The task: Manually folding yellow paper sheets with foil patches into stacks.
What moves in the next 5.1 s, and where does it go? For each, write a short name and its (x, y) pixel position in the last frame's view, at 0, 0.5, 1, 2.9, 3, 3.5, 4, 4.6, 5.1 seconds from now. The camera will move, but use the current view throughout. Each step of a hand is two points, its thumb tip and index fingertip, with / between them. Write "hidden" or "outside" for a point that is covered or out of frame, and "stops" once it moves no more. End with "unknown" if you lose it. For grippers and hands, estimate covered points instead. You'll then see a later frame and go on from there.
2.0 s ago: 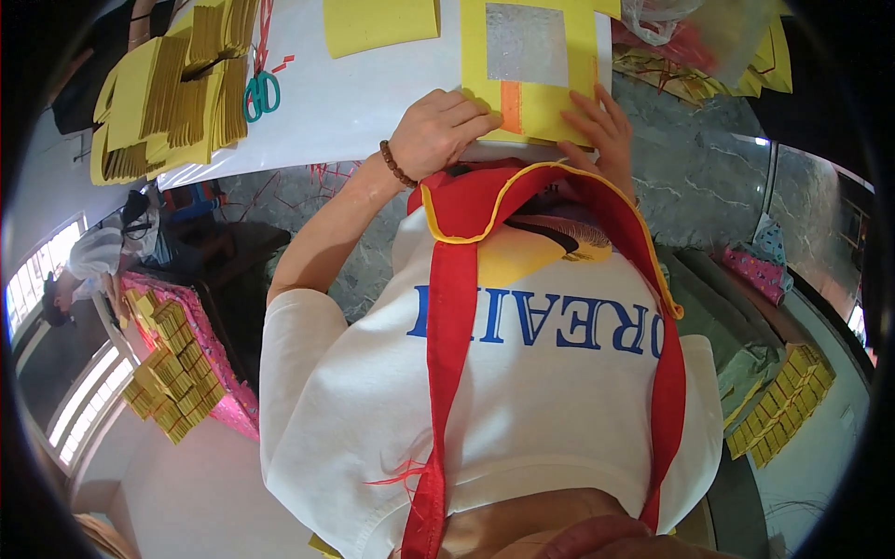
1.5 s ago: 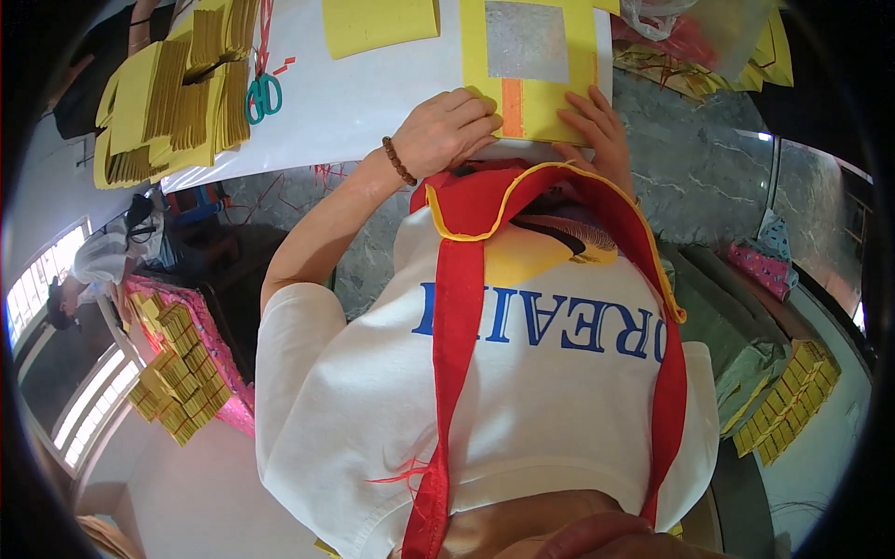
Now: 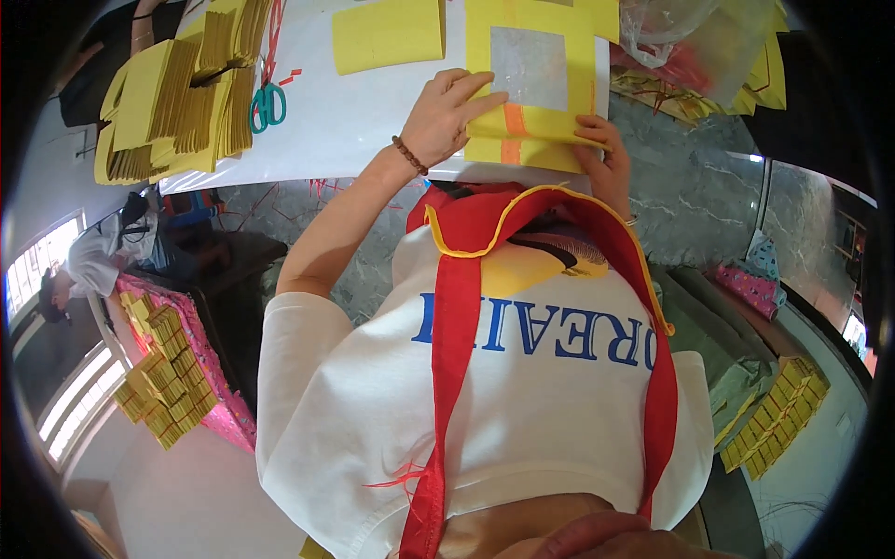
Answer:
yellow paper sheets with foil patch: (531, 73) (525, 108) (528, 85) (530, 79) (529, 78) (529, 81) (524, 75) (388, 32) (391, 32)
left hand: (465, 120)/(506, 95) (469, 159)/(498, 137) (483, 92)/(478, 91) (552, 126)/(562, 80) (550, 128)/(561, 81) (528, 132)/(546, 91) (516, 105)/(536, 78) (378, 51)/(398, 25) (386, 64)/(404, 31)
right hand: (571, 148)/(579, 130) (561, 169)/(557, 145) (573, 112)/(586, 78) (558, 112)/(570, 84) (569, 118)/(595, 85) (532, 156)/(555, 108) (616, 113)/(609, 83) (602, 126)/(594, 104) (598, 128)/(587, 109)

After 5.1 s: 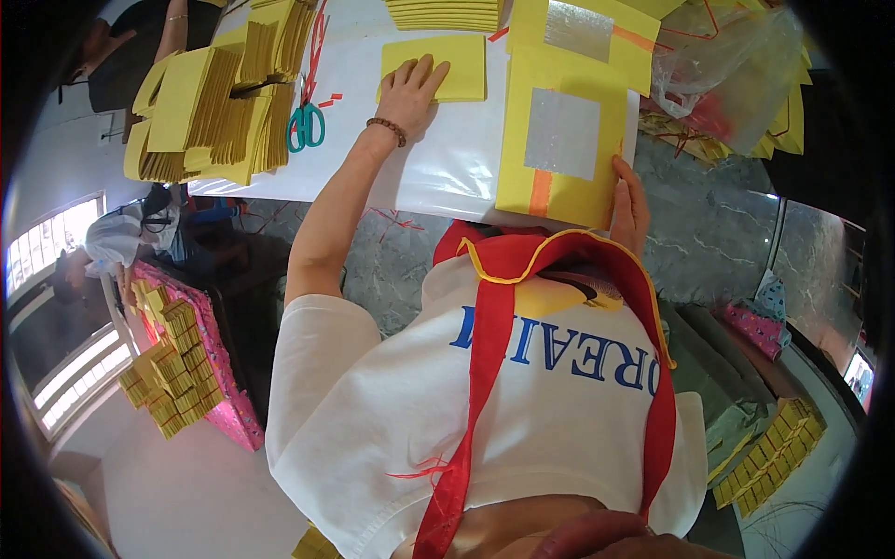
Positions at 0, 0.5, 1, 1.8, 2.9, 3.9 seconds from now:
left hand: (425, 96)/(445, 66) (428, 101)/(442, 62) (496, 111)/(486, 82) (522, 202)/(537, 167) (522, 184)/(521, 182) (525, 177)/(523, 179)
right hand: (623, 183)/(614, 163) (616, 186)/(616, 164) (628, 169)/(629, 142) (590, 199)/(590, 176) (633, 182)/(594, 171) (591, 198)/(595, 181)

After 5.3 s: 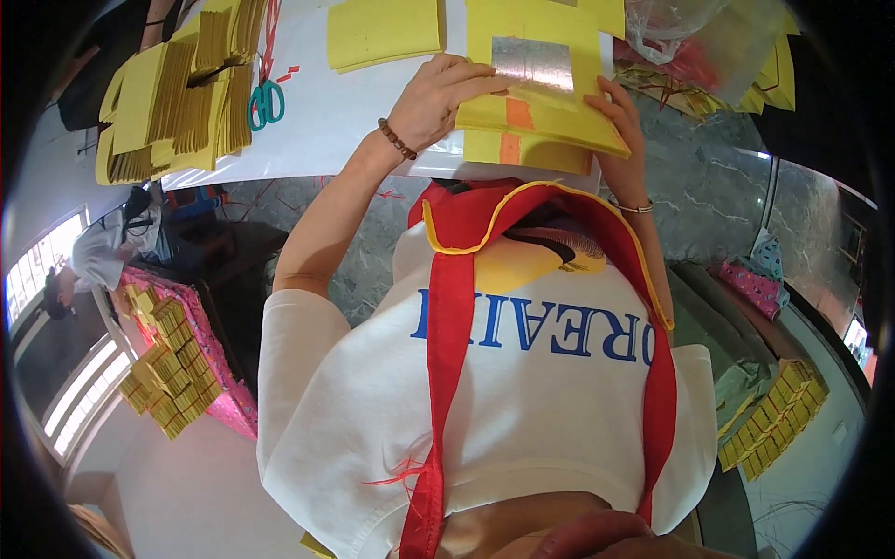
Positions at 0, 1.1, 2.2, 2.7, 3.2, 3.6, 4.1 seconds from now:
yellow paper sheets with foil patch: (536, 84) (533, 78) (534, 80) (537, 79) (522, 56) (384, 24) (392, 25)
left hand: (475, 97)/(506, 84) (491, 83)/(479, 92) (553, 125)/(564, 80) (540, 127)/(557, 88) (502, 76)/(530, 44) (376, 42)/(393, 12) (397, 61)/(404, 22)
right hand: (585, 128)/(591, 95) (575, 104)/(585, 80) (573, 105)/(583, 83) (553, 151)/(561, 111) (643, 122)/(626, 97) (631, 125)/(615, 105) (622, 123)/(608, 106)

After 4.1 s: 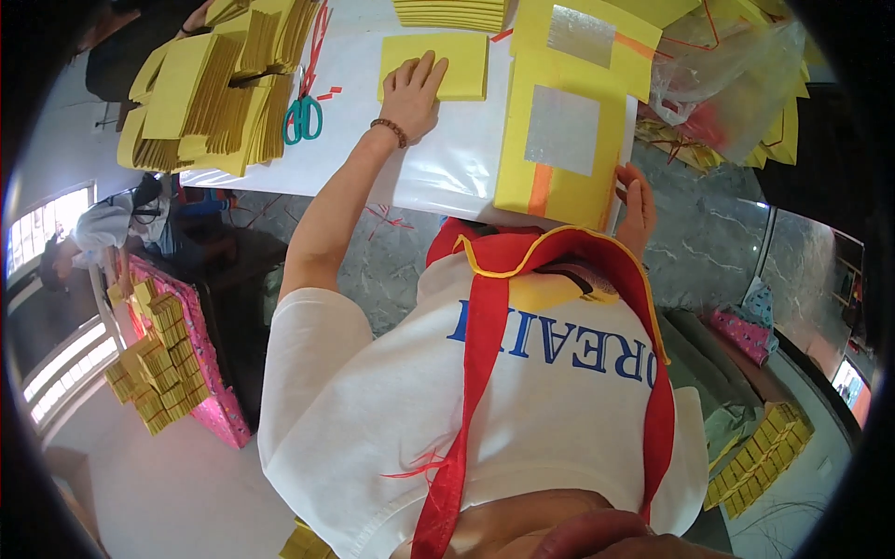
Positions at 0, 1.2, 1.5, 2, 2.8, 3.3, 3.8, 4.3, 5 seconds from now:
yellow paper sheets with foil patch: (562, 134) (558, 141) (559, 142) (560, 135) (562, 131) (562, 154) (566, 146) stops
left hand: (431, 99)/(444, 62) (519, 208)/(528, 167) (517, 204)/(524, 183) (518, 184)/(514, 179) (517, 185)/(521, 167) (501, 167)/(529, 153) (509, 170)/(504, 164) (512, 144)/(506, 138) (535, 138)/(533, 103)
right hand: (634, 181)/(622, 164) (594, 193)/(596, 170) (604, 184)/(595, 173) (630, 181)/(598, 173) (590, 192)/(596, 169) (594, 197)/(607, 171) (590, 186)/(592, 170) (592, 165)/(601, 145) (592, 161)/(601, 142)

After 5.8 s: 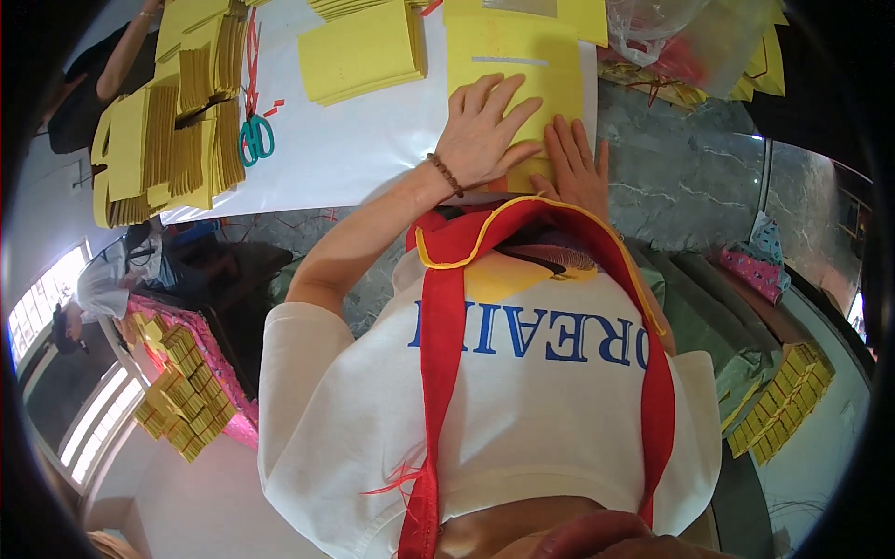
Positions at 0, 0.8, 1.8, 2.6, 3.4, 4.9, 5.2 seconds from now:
yellow paper sheets with foil patch: (515, 108) (366, 38) (366, 50) (354, 50) stops
left hand: (532, 141)/(533, 97) (366, 66)/(381, 28) (366, 87)/(385, 42) (484, 185)/(492, 152) (481, 152)/(480, 150) (463, 132)/(459, 134) (460, 118)/(455, 104)
right hand: (529, 175)/(549, 128) (600, 144)/(594, 125) (582, 148)/(582, 133) (581, 147)/(569, 135) (593, 143)/(571, 133) (556, 136)/(566, 111) (551, 131)/(566, 95)

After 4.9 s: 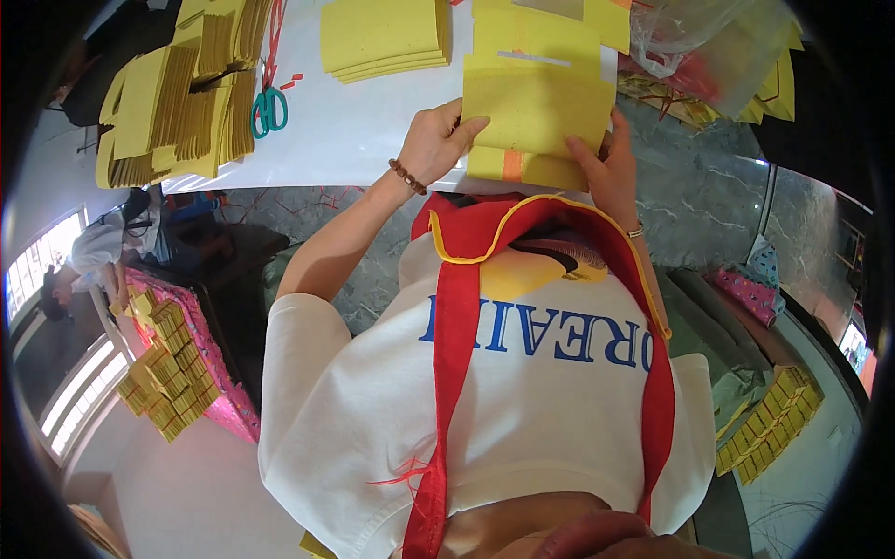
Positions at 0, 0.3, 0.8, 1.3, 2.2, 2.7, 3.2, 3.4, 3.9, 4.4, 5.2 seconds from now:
yellow paper sheets with foil patch: (537, 108) (533, 105) (533, 104) (532, 103) (530, 103) (532, 103) (532, 100) (532, 98) (528, 90) (383, 23) (392, 31)
left hand: (483, 120)/(478, 123) (481, 108)/(476, 94) (480, 101)/(474, 103) (474, 101)/(464, 85) (554, 152)/(563, 105) (543, 139)/(555, 102) (524, 144)/(554, 106) (525, 156)/(561, 120) (508, 123)/(535, 88) (362, 41)/(384, 14) (383, 69)/(398, 24)
right hand: (574, 134)/(585, 111) (569, 129)/(586, 96) (571, 126)/(585, 97) (570, 120)/(585, 93) (568, 119)/(584, 93) (543, 171)/(562, 126) (545, 182)/(542, 142) (546, 177)/(542, 141) (612, 145)/(607, 117) (613, 146)/(601, 128) (605, 149)/(600, 134)

